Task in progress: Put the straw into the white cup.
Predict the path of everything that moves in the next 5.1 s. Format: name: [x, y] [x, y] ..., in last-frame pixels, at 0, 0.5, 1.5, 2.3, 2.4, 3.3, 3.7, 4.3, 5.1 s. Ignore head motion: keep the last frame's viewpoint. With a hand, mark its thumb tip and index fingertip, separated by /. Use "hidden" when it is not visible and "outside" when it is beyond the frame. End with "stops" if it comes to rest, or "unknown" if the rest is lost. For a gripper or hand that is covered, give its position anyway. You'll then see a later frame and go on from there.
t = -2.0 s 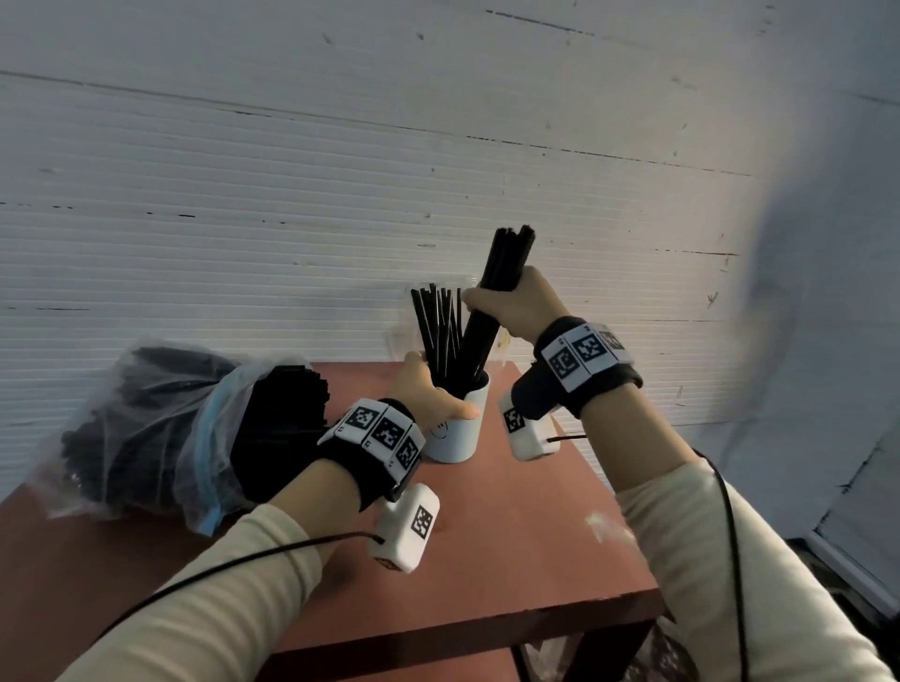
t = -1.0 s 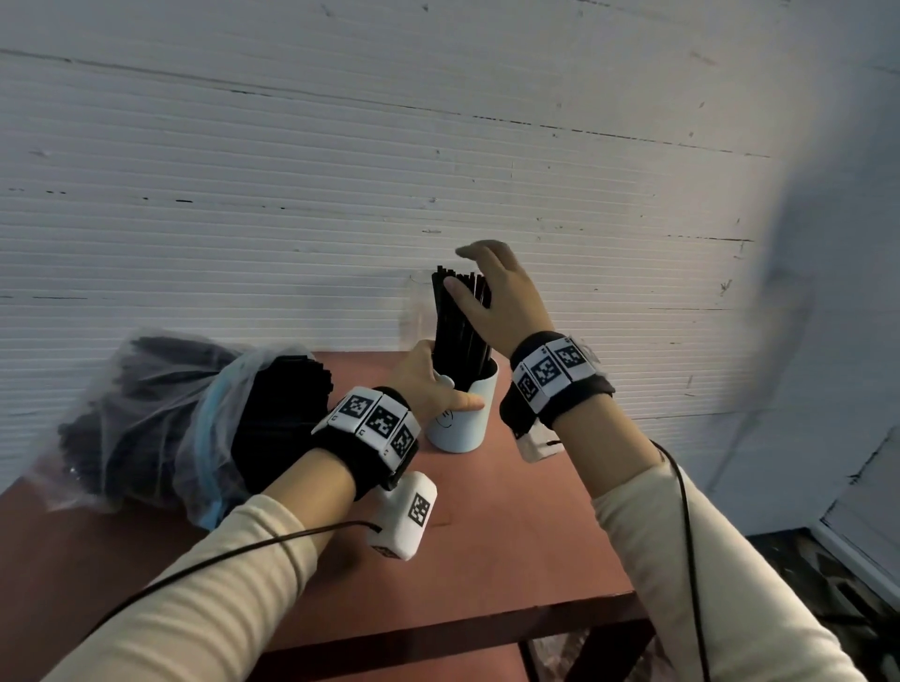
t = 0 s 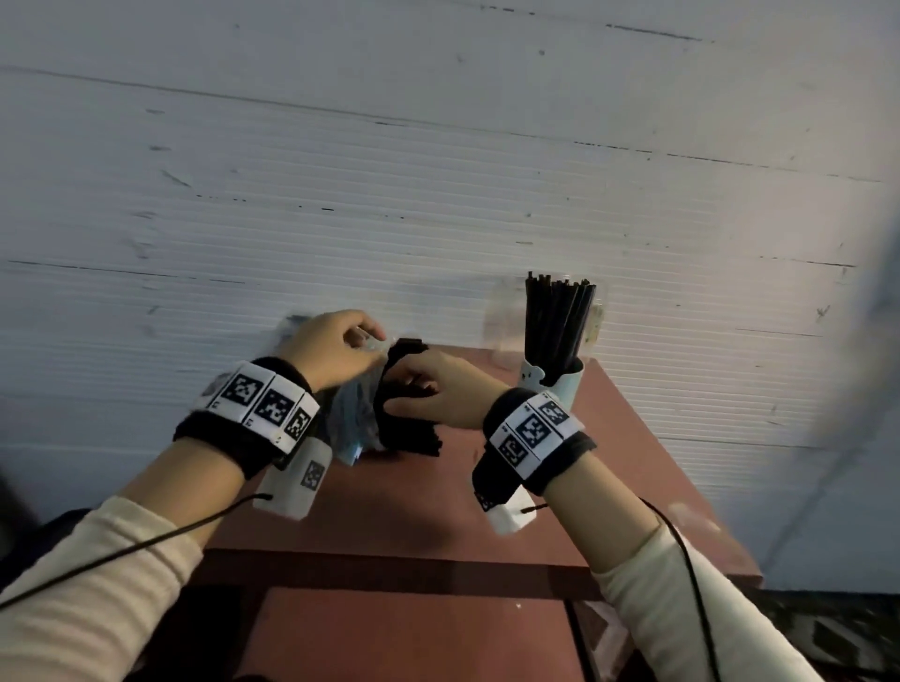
bundle of black straws: hidden [419, 376] [432, 385] [455, 367] [470, 364] [545, 379] [538, 389] [615, 326] [578, 311]
left hand: [386, 354]/[384, 340] [369, 368]/[384, 346] [370, 368]/[385, 346] [412, 350]/[413, 324] [474, 375]/[463, 326] [581, 396]/[565, 403] [572, 390]/[556, 417] [625, 384]/[580, 330] [577, 394]/[536, 345]
right hand: [390, 401]/[391, 379] [425, 389]/[415, 369] [435, 408]/[428, 362] [487, 360]/[472, 347] [499, 356]/[483, 343] [550, 339]/[535, 313] [543, 340]/[546, 293] [594, 297]/[604, 304] [556, 287]/[590, 304]

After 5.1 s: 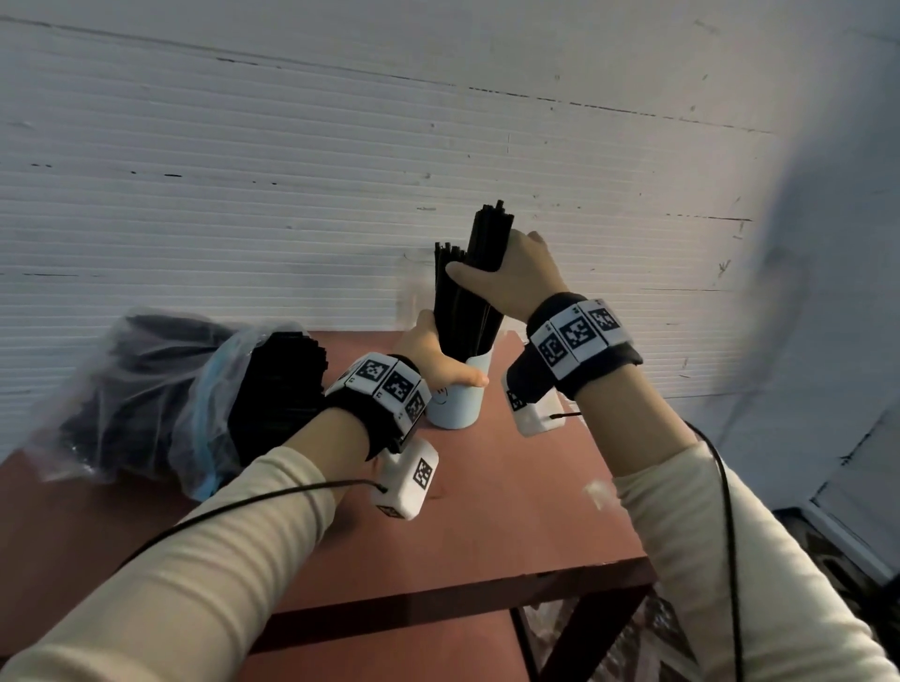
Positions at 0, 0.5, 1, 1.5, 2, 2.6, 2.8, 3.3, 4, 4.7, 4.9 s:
bundle of black straws: [477, 285] [466, 312] hidden hidden hidden hidden hidden hidden hidden hidden hidden
bundle of black straws: hidden hidden hidden hidden hidden [269, 390] [272, 386] [282, 400] [318, 377] [400, 335] [426, 285]
left hand: [485, 378]/[442, 326] [486, 379]/[444, 327] [495, 373]/[439, 326] [309, 302]/[314, 285] [243, 366]/[249, 344] [230, 354]/[245, 333] [235, 349]/[245, 331] [227, 364]/[250, 343] [272, 337]/[277, 310] [398, 355]/[371, 362] [449, 311]/[415, 333]
right hand: [450, 259]/[489, 276] [448, 261]/[449, 242] [452, 263]/[454, 230] [400, 291]/[394, 276] [256, 441]/[246, 392] [268, 409]/[237, 375] [274, 393]/[242, 374] [289, 436]/[252, 376] [351, 379]/[332, 349] [429, 310]/[409, 266] [467, 194]/[485, 142]

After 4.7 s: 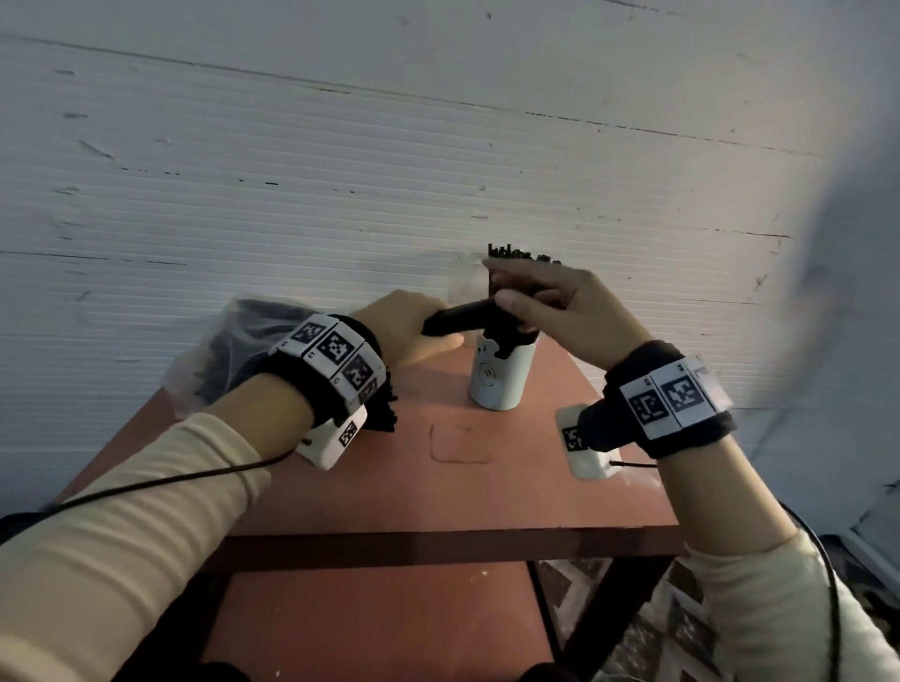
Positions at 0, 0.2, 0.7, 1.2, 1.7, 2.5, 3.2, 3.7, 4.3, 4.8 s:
bundle of black straws: [467, 318] [491, 278] [490, 354] [480, 357] [479, 346] [561, 259] hidden hidden hidden hidden
left hand: [461, 337]/[438, 342] [509, 300]/[480, 317] [534, 371]/[525, 368] [522, 370]/[504, 370] [518, 350]/[503, 379] [532, 362]/[489, 311] [531, 364]/[502, 317] [532, 371]/[485, 318] [337, 313]/[330, 311] [313, 348]/[336, 325]
right hand: [496, 297]/[482, 261] [537, 206]/[551, 166] [487, 273]/[476, 250] [476, 295]/[465, 264] [470, 310]/[527, 216] [551, 220]/[563, 236] [524, 254]/[532, 211] [539, 252]/[517, 229] [359, 354]/[357, 336] [342, 391]/[324, 353]

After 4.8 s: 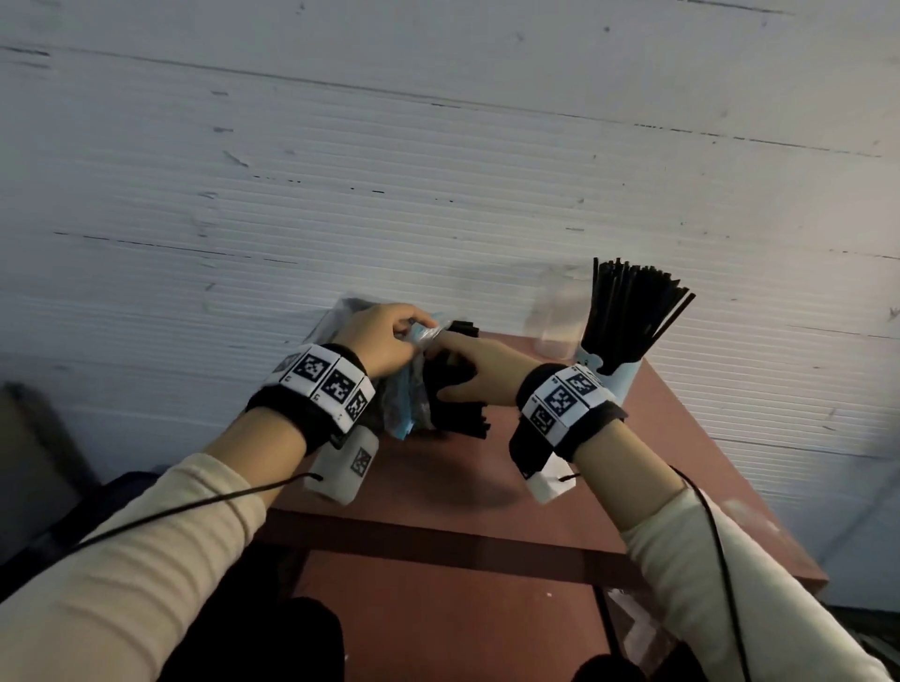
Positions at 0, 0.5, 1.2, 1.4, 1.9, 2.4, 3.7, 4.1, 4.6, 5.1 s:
bundle of black straws: hidden [454, 351] [478, 350] [503, 348] [557, 304] [571, 375] [684, 301] [692, 267] [662, 286] [639, 306]
left hand: [416, 348]/[440, 327] [406, 335]/[431, 314] [424, 336]/[440, 314] [513, 382]/[505, 332] [569, 316]/[549, 327] [618, 370]/[600, 378] [689, 362]/[632, 317] [630, 378]/[587, 316] [622, 378]/[593, 325] [624, 380]/[595, 324]
right hand: [441, 391]/[426, 353] [448, 358]/[438, 339] [496, 346]/[486, 333] [520, 345]/[508, 332] [587, 285]/[590, 222] [583, 314]/[570, 294] [664, 275]/[672, 281] [684, 230]/[694, 247] [640, 264]/[670, 269] [649, 271]/[639, 254]

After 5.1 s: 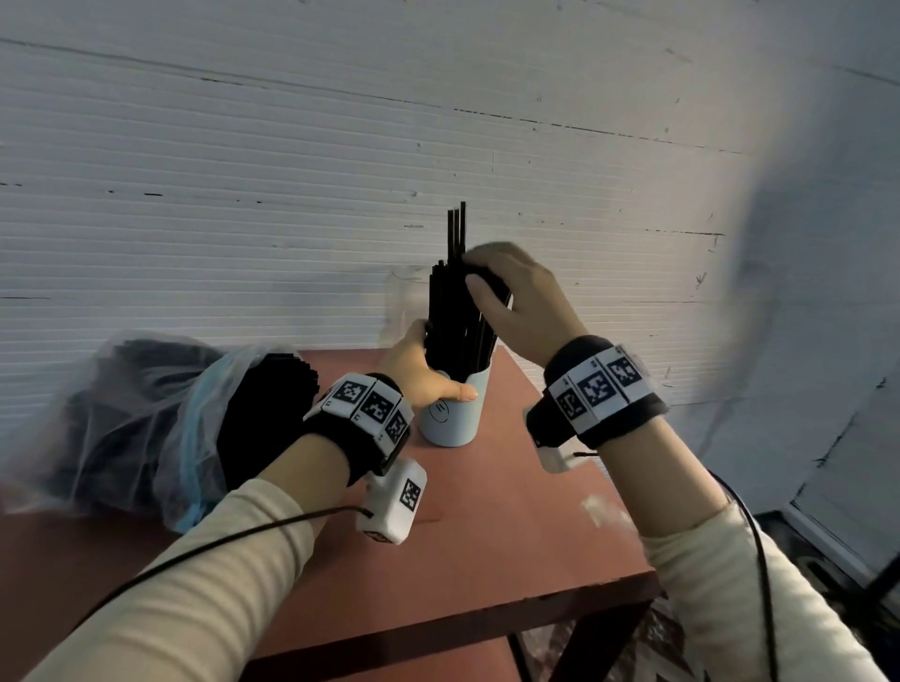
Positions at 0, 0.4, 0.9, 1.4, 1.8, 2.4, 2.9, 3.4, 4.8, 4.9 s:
bundle of black straws: hidden hidden hidden hidden hidden hidden hidden [235, 400] [372, 342] [375, 372]
clear plastic bag of black straws: [169, 429] [169, 429] [169, 429] [169, 429] [169, 429] [178, 449] [179, 423] [181, 430] [179, 414] [179, 414]
left hand: [474, 392]/[440, 332] [473, 391]/[439, 333] [474, 392]/[441, 337] [475, 390]/[434, 338] [355, 361]/[351, 330] [202, 404]/[229, 380] [177, 360]/[220, 339] [186, 366]/[225, 347] [433, 347]/[412, 383] [436, 378]/[422, 397]
right hand: [473, 273]/[463, 254] [456, 257]/[451, 212] [468, 273]/[461, 232] [448, 284]/[443, 240] [349, 312]/[351, 267] [237, 471]/[218, 427] [209, 435]/[181, 411] [227, 411]/[205, 386] [360, 243]/[341, 172] [351, 274]/[327, 224]

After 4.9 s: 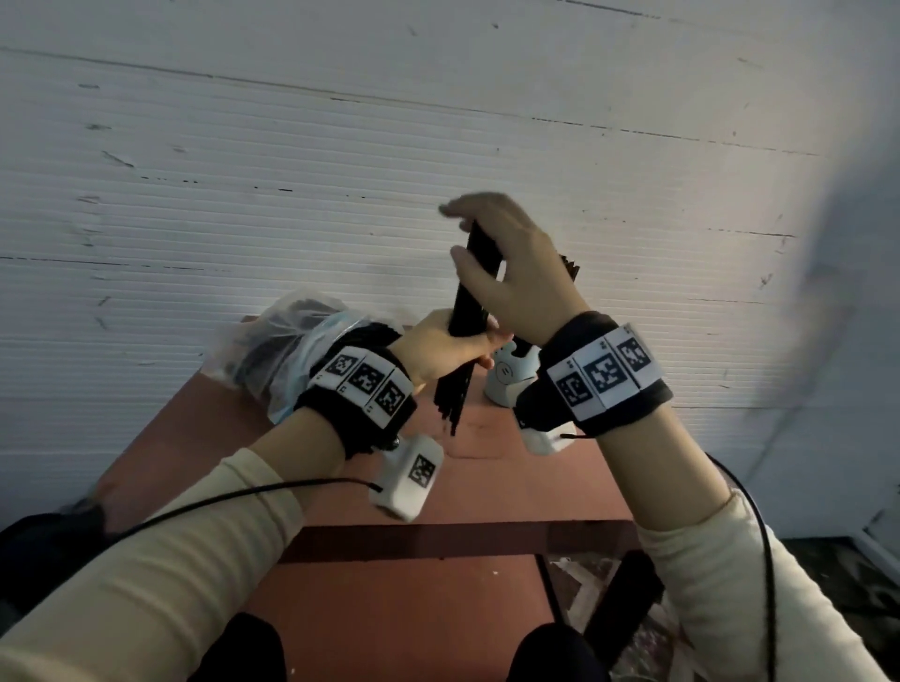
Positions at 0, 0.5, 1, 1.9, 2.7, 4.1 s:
bundle of black straws: [467, 323] [457, 361] [509, 365] [567, 245] [556, 249] [552, 268]
left hand: [511, 335]/[499, 350] [498, 359]/[482, 390] [547, 399]/[531, 402] [542, 362]/[516, 324] [557, 343]/[537, 321] [532, 370]/[509, 323]
right hand: [460, 246]/[444, 209] [444, 305]/[439, 281] [480, 348]/[483, 346] [543, 226]/[552, 236] [531, 230]/[545, 243] [554, 241]/[603, 174]

